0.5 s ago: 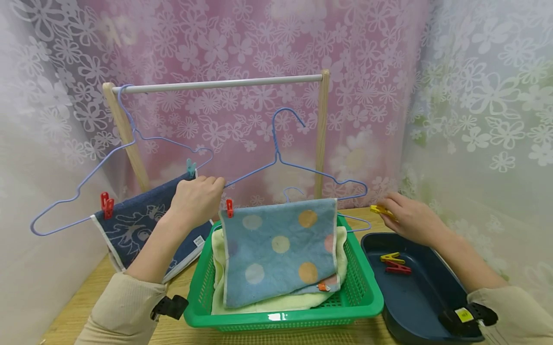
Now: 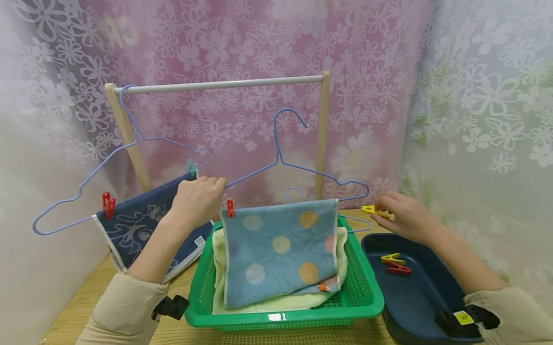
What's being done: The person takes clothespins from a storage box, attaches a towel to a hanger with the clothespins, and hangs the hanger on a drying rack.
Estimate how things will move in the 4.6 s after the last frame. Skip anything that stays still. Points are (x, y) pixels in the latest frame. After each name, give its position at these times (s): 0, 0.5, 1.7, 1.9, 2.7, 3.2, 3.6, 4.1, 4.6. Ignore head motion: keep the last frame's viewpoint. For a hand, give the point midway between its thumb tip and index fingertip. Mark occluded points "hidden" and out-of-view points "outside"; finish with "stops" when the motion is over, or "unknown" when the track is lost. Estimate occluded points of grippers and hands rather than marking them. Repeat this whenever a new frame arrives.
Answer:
yellow clothespin: (373, 210) (363, 209) (338, 199) (337, 198) (335, 198) (333, 201) stops
right hand: (379, 215) (364, 214) (346, 204) (346, 203) (343, 202) (342, 203) (341, 204) (339, 203) (336, 201)

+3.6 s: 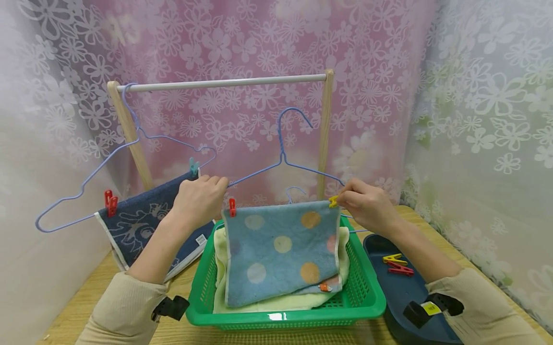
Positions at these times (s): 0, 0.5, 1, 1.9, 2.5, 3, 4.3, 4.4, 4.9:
blue wire hanger: (283, 161) (285, 162) (283, 160) (280, 159) (271, 148) (249, 129) (193, 107) (188, 108) (171, 107)
blue polka-dot towel: (283, 251) (283, 250) (283, 250) (282, 250) (277, 243) (265, 227) (219, 209) (214, 210) (200, 206)
red clothespin: (232, 207) (233, 203) (232, 203) (231, 204) (221, 199) (203, 189) (150, 174) (146, 174) (129, 173)
yellow clothespin: (334, 201) (332, 201) (331, 201) (331, 195) (327, 186) (312, 166) (258, 139) (254, 140) (236, 136)
left hand: (228, 192) (228, 190) (229, 188) (228, 187) (210, 182) (190, 172) (135, 158) (129, 158) (109, 159)
right hand: (344, 203) (341, 202) (339, 201) (336, 197) (365, 177) (361, 181) (327, 175) stops

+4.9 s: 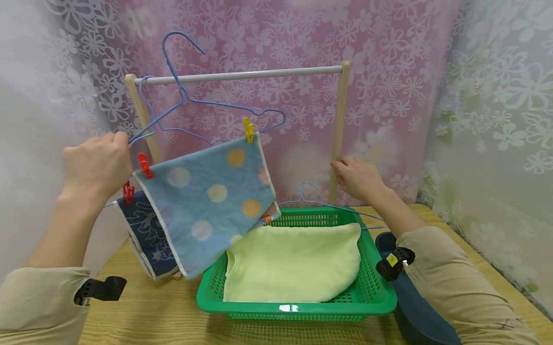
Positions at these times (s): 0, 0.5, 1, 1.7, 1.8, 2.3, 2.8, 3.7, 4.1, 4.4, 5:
blue wire hanger: (185, 101) (172, 98) (163, 104) (155, 104) (156, 105) (173, 110) (187, 123) stops
blue polka-dot towel: (213, 199) (198, 197) (191, 198) (182, 192) (181, 192) (193, 199) (200, 203) (204, 205) (204, 196) stops
red clothespin: (145, 166) (131, 165) (121, 169) (117, 169) (118, 170) (133, 171) (148, 179) (156, 185) stops
yellow clothespin: (249, 130) (236, 130) (225, 132) (212, 130) (212, 130) (225, 137) (232, 146) stops
left hand: (127, 151) (109, 152) (101, 155) (100, 157) (103, 157) (122, 156) (138, 165) (148, 169) (176, 157) (215, 173) (258, 191)
right hand: (340, 171) (340, 171) (340, 171) (340, 172) (340, 172) (340, 171) (340, 171) (340, 172) (344, 175) (347, 181) (356, 227)

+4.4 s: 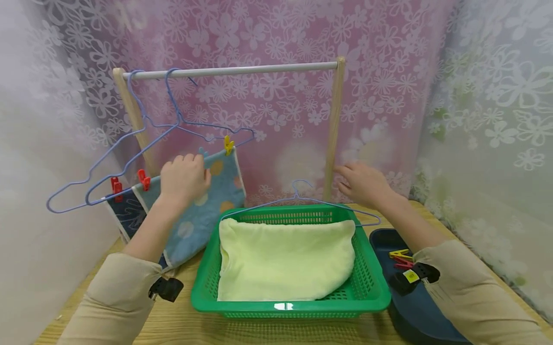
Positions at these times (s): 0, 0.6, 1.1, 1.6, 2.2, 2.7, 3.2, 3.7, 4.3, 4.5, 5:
light blue wire hanger: (296, 197) (296, 197) (296, 197) (296, 197) (298, 197) (297, 195) (300, 185) (305, 177) (303, 170) (303, 167) (296, 157)
pale yellow towel: (284, 261) (284, 261) (284, 261) (284, 261) (284, 261) (284, 261) (285, 266) (284, 262) (282, 257) (280, 249) (281, 240)
left hand: (208, 172) (252, 190) (258, 203) (254, 210) (253, 211) (247, 208) (245, 202) (245, 194) (242, 191) (243, 186) (234, 179)
right hand: (341, 179) (350, 226) (360, 262) (366, 267) (370, 263) stops

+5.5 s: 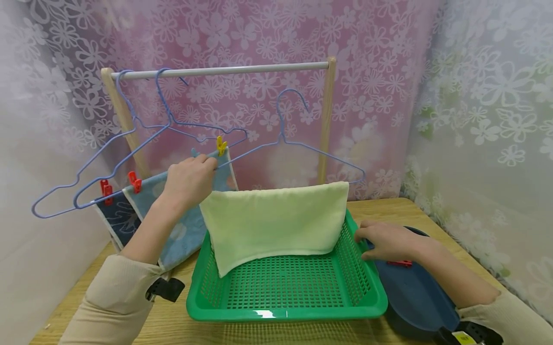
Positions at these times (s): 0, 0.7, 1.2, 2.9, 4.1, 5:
right hand: (363, 254) (366, 250) (375, 244) unknown

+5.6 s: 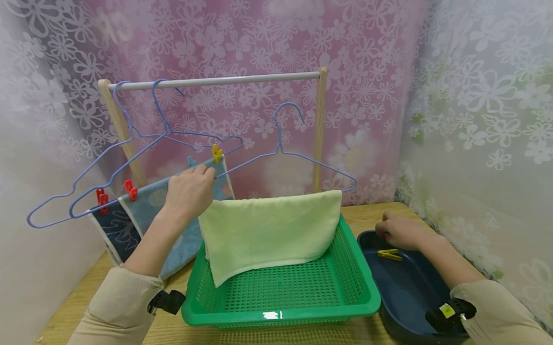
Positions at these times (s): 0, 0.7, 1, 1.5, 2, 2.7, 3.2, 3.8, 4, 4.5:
red clothespin: hidden (384, 217) (378, 211) (367, 201) (348, 202) (316, 203) (276, 197) (237, 198) (234, 198) (223, 202)
right hand: (386, 237) (386, 218) (381, 211) (371, 205) (352, 202) (320, 201) (282, 198) (246, 195) (241, 196) (231, 199)

